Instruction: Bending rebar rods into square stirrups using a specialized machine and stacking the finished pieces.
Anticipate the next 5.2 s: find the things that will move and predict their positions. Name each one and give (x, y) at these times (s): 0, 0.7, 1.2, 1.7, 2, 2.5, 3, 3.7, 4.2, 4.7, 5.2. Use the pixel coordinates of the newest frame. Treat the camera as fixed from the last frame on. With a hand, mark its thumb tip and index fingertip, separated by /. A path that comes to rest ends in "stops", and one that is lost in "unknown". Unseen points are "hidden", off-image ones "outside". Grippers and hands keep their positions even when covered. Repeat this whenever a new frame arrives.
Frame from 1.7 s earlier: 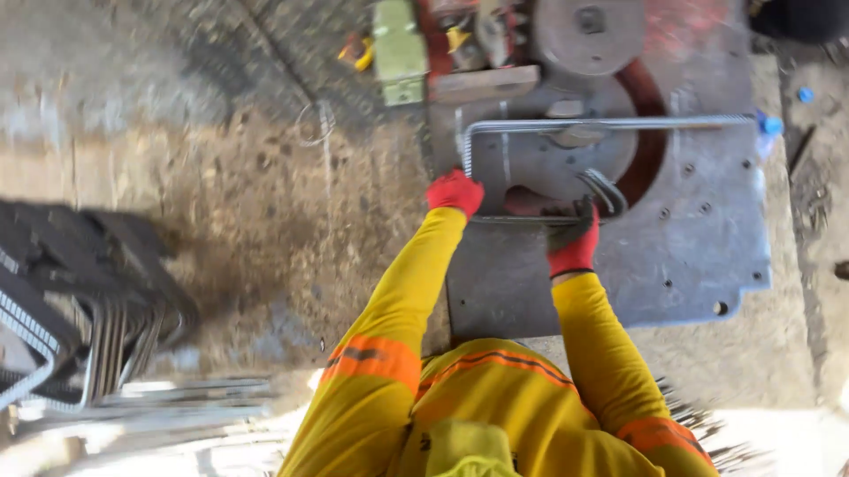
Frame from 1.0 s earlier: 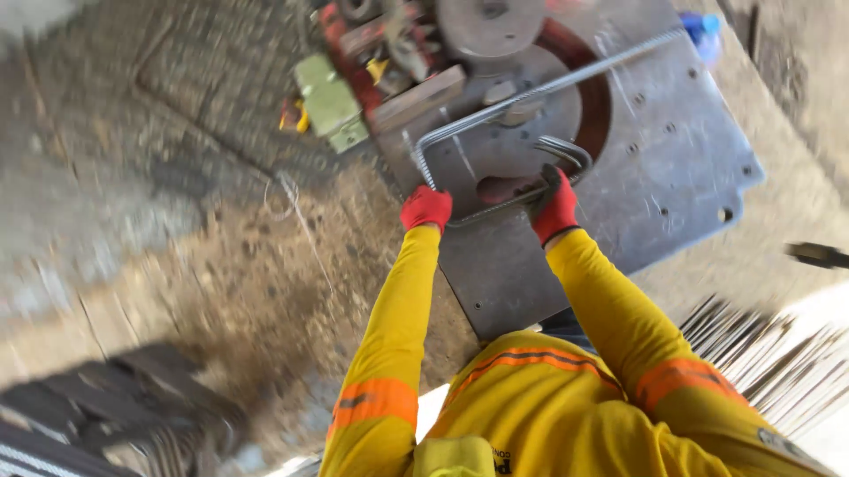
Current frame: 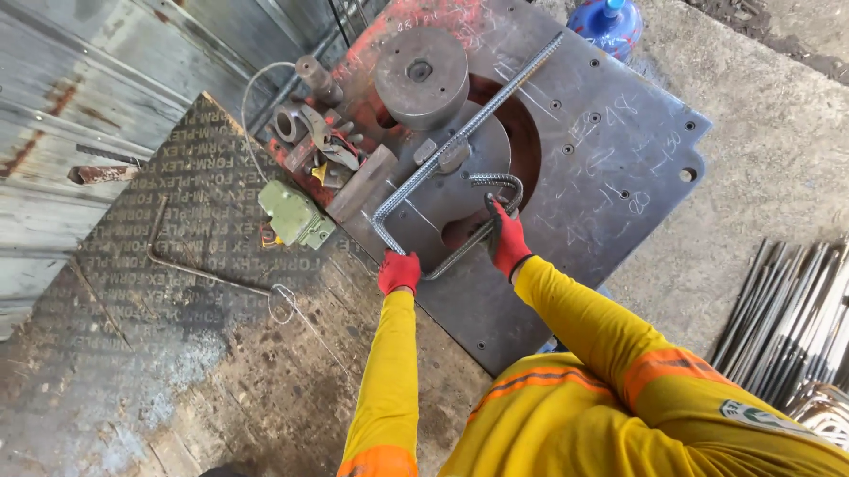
bunch of bent rebar stirrups: (448, 201) (447, 203) (457, 194) (457, 195) (455, 195) (453, 193) (460, 196) (459, 198) (478, 196) (477, 199) (497, 191)
left hand: (408, 253)/(396, 256) (406, 250)/(396, 253) (410, 251)/(398, 253) (411, 250)/(399, 253) (410, 250)/(400, 253) (414, 247)/(400, 251) (423, 191)/(407, 178) (413, 217)/(408, 216) (441, 226)/(456, 232) (443, 235)/(452, 228) (492, 228)/(485, 218)
right hand: (486, 193)/(493, 202) (481, 200)/(492, 206) (483, 204)/(488, 197) (484, 206)/(486, 199) (484, 210)/(488, 206) (487, 210)/(492, 207) (482, 211)/(487, 210) (484, 182)/(486, 182) (486, 159)/(491, 164) (489, 172)/(477, 172) (526, 173)/(526, 200)

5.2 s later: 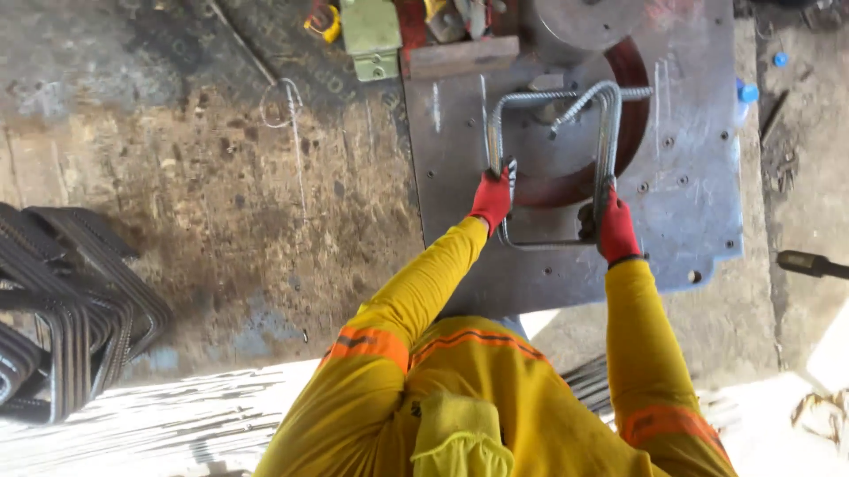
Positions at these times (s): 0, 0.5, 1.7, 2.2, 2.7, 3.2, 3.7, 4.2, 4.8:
bunch of bent rebar stirrups: (553, 166) (547, 165) (556, 164) (561, 170) (572, 167) (564, 164) (549, 164) (555, 163) (549, 168)
left hand: (509, 190)/(509, 177) (482, 165)/(495, 171) (507, 179)/(512, 201) (507, 179)/(512, 201) (514, 176)/(518, 200) (505, 183)/(516, 201) (479, 204)/(489, 193) (493, 185)/(504, 196) (510, 215)/(509, 217)
right hand: (610, 177)/(584, 198) (604, 179)/(588, 191) (614, 176)/(591, 204) (606, 200)/(607, 183) (627, 170)/(607, 196) (622, 176)/(601, 196) (612, 179)/(593, 195) (623, 171)/(597, 189) (590, 202)/(588, 203)

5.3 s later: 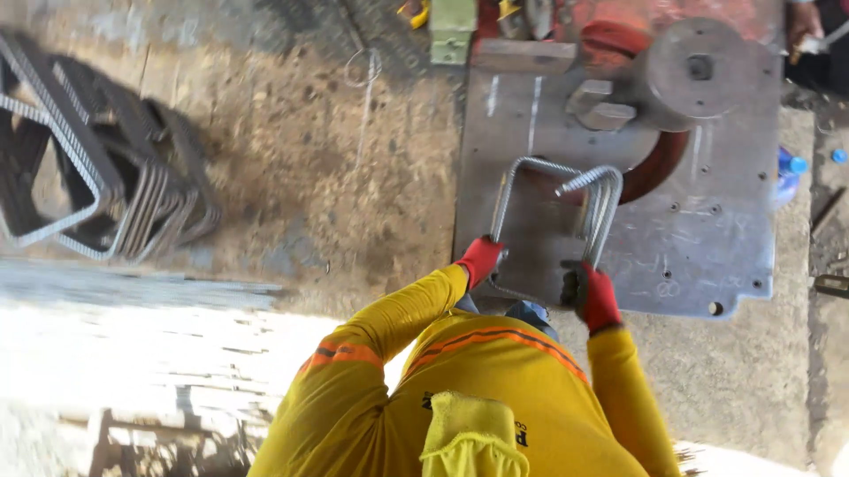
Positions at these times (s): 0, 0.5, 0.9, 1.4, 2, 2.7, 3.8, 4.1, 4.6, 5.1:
bunch of bent rebar stirrups: (550, 228) (547, 262) (525, 319) (437, 288) (278, 247) (67, 198) outside outside outside outside
left hand: (501, 251)/(498, 254) (512, 294)/(507, 297) (479, 340)/(479, 342) (407, 295)/(415, 288) (245, 285)/(253, 285) (70, 288)/(65, 275) outside (2, 257)/outside (197, 338)/(194, 338) (217, 324)/(217, 319)
right hand: (571, 265)/(561, 266) (557, 310)/(552, 301) (545, 367)/(534, 353) (446, 355)/(435, 335) (307, 276)/(311, 282) (123, 217)/(134, 203) outside (15, 128)/(32, 112) (277, 229)/(291, 205) (280, 222)/(294, 199)

